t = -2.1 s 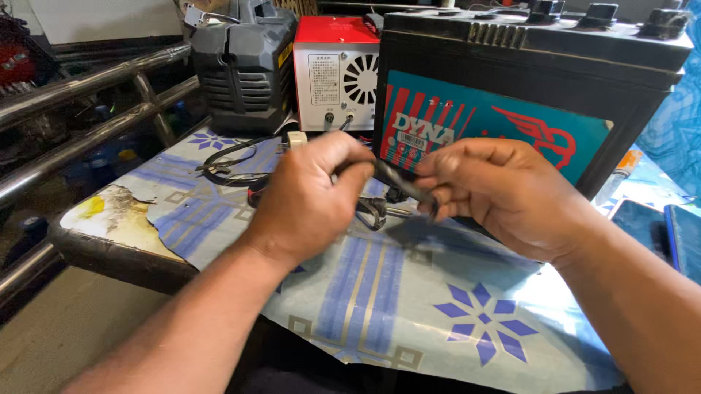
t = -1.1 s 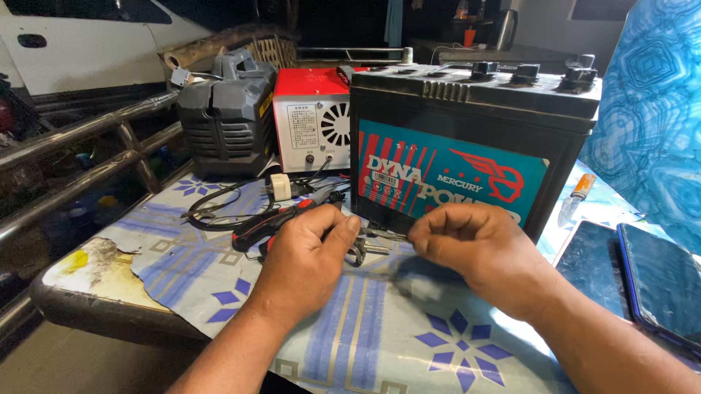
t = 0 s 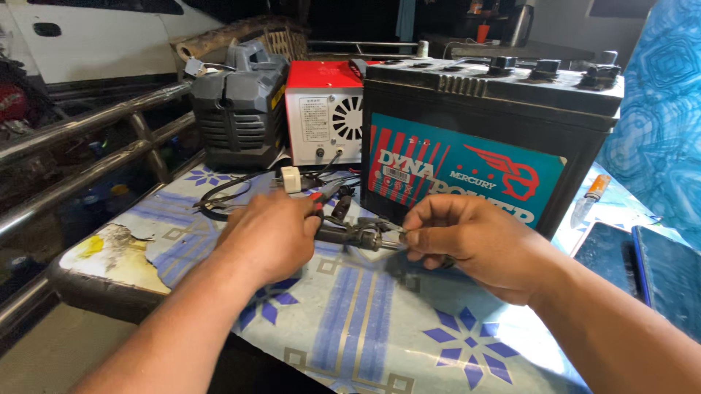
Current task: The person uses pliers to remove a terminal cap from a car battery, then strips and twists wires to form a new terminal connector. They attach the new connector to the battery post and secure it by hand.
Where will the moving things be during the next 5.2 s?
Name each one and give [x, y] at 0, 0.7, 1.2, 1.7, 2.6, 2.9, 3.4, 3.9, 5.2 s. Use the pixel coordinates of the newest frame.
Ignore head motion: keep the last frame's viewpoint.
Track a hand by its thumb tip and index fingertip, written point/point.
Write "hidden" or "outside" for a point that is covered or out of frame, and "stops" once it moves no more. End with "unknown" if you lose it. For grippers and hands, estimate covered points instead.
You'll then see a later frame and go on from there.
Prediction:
red and black scissors: [314, 205] [303, 216] [343, 244] [349, 244] [352, 256] [349, 260] [351, 246] [351, 255] [239, 227]
dark grey flexible strip: [405, 238] [396, 212] [411, 179] [406, 179] [396, 199] [389, 200] [391, 199] [392, 200] [384, 203]
left hand: [314, 222]/[309, 219] [310, 233]/[295, 202] [358, 276]/[352, 284] [363, 267]/[354, 285] [365, 285]/[363, 286] [363, 285]/[361, 288] [364, 261]/[369, 263] [365, 273]/[369, 277] [387, 216]/[385, 203]
right hand: [409, 240]/[406, 235] [420, 213]/[420, 216] [422, 189]/[424, 190] [422, 179]/[415, 179] [413, 201]/[409, 205] [408, 204]/[404, 210] [405, 197]/[405, 209] [401, 203]/[399, 217] [395, 206]/[391, 206]

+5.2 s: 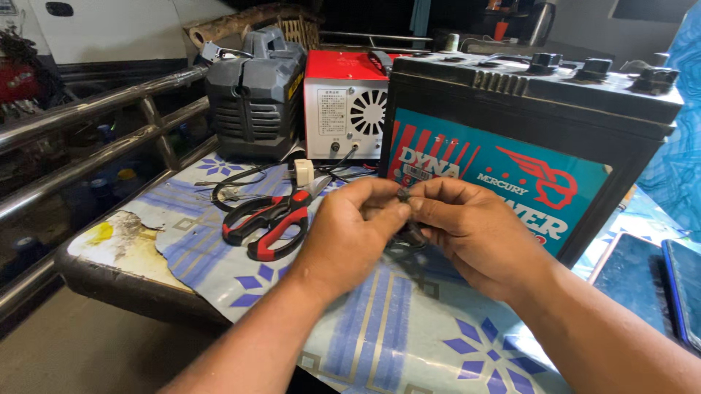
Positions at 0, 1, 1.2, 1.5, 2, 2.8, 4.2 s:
dark grey flexible strip: [403, 196] [394, 216] [335, 149] [356, 193] [355, 197] [368, 204] [393, 188]
left hand: [406, 209]/[403, 196] [396, 214]/[395, 217] [343, 159]/[340, 164] [364, 185]/[362, 190] [354, 191]/[351, 195] [367, 200]/[366, 211] [369, 188]/[366, 187]
right hand: [415, 200]/[410, 199] [429, 203]/[417, 204] [423, 213]/[414, 207] [406, 233]/[404, 221] [383, 213]/[381, 205] [383, 189]/[384, 197] [409, 173]/[412, 179]

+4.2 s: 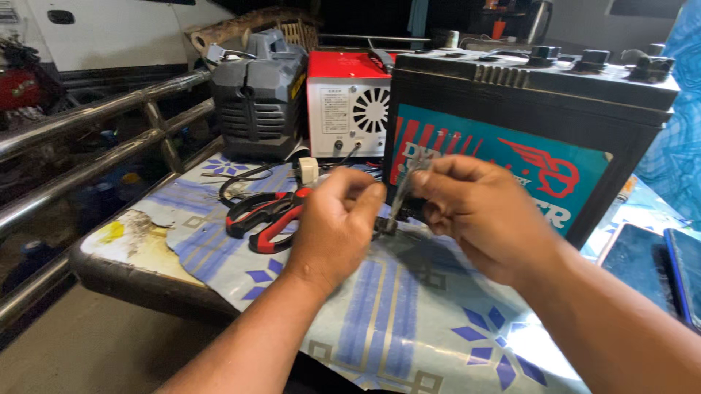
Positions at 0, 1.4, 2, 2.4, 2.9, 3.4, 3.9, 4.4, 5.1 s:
dark grey flexible strip: [403, 189] [390, 191] [402, 197] [401, 203] [406, 205] [407, 201] [399, 227] [398, 226] [400, 217]
left hand: [379, 190]/[376, 189] [383, 203]/[383, 211] [398, 210]/[395, 218] [399, 211]/[395, 223] [400, 211]/[398, 223] [393, 211]/[393, 218] [393, 216]/[390, 225] [397, 217]/[395, 228] [395, 219]/[397, 223]
right hand: [418, 175]/[422, 181] [410, 218]/[400, 199] [409, 204]/[405, 199] [416, 192]/[408, 197] [421, 186]/[419, 192] [428, 186]/[420, 183] [415, 225]/[407, 221] [401, 234]/[384, 214] [408, 214]/[402, 207]

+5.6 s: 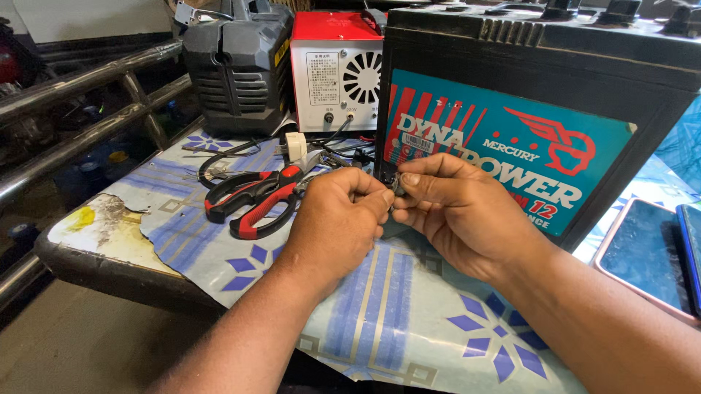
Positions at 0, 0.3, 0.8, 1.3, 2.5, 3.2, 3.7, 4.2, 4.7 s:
dark grey flexible strip: [396, 186] [399, 186] [393, 185] [395, 171] outside outside outside outside outside
left hand: [391, 195]/[390, 204] [393, 192]/[389, 205] [391, 187]/[385, 205] [395, 181]/[385, 189] [418, 172]/[410, 163] outside outside outside/[454, 9] outside
right hand: [412, 171]/[405, 168] [415, 170]/[404, 169] [411, 171]/[397, 181] [410, 170]/[395, 177] outside outside outside outside outside

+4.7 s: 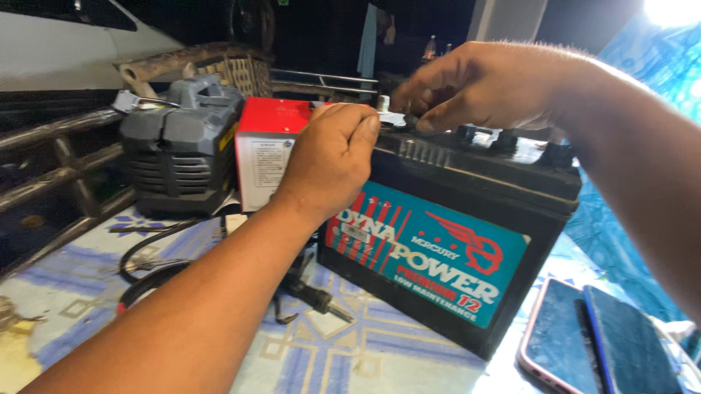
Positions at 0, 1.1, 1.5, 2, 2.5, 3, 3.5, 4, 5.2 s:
left hand: [376, 117]/[380, 118] [374, 118]/[376, 119] [374, 119]/[378, 122] [373, 120]/[378, 123] [372, 122]/[376, 123] [373, 120]/[378, 121] [373, 122]/[377, 123] [372, 123]/[377, 122] [405, 118]/[400, 134]
right hand: [418, 133]/[404, 116] [417, 127]/[409, 119] [419, 127]/[403, 118] [419, 128]/[410, 119] [417, 129]/[413, 117] [417, 128]/[414, 112] [425, 118]/[418, 111] [422, 114]/[415, 115] [416, 121]/[418, 124]

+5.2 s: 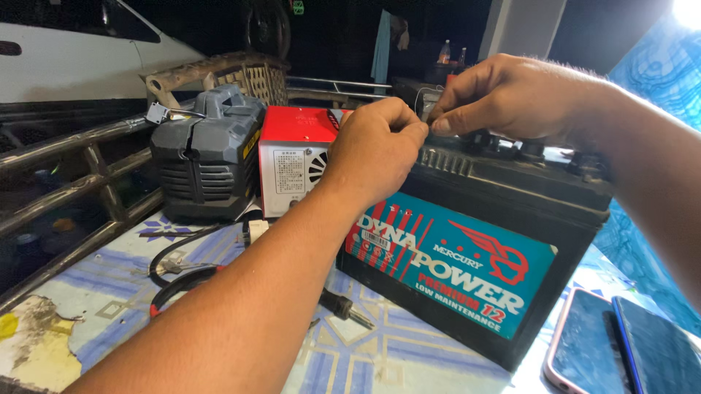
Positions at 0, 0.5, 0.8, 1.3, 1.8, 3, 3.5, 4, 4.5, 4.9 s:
dark grey flexible strip: [429, 128] [430, 126] [435, 132] [436, 87] [370, 135] [313, 283] [309, 269] stops
left hand: [425, 127]/[419, 142] [427, 128]/[422, 142] [433, 128]/[425, 143] [411, 96]/[409, 113] [303, 184]/[303, 196] [296, 283]/[296, 266] [257, 266]/[261, 251] [299, 270]/[294, 266] [283, 252]/[286, 256] [283, 263]/[284, 262]
right hand: [436, 129]/[438, 132] [442, 129]/[436, 130] [449, 128]/[435, 128] [451, 81]/[430, 73] [395, 155]/[378, 130] [326, 299]/[318, 303] [321, 279]/[321, 269] [314, 272]/[316, 278] [326, 266]/[324, 267] [335, 273]/[332, 272]

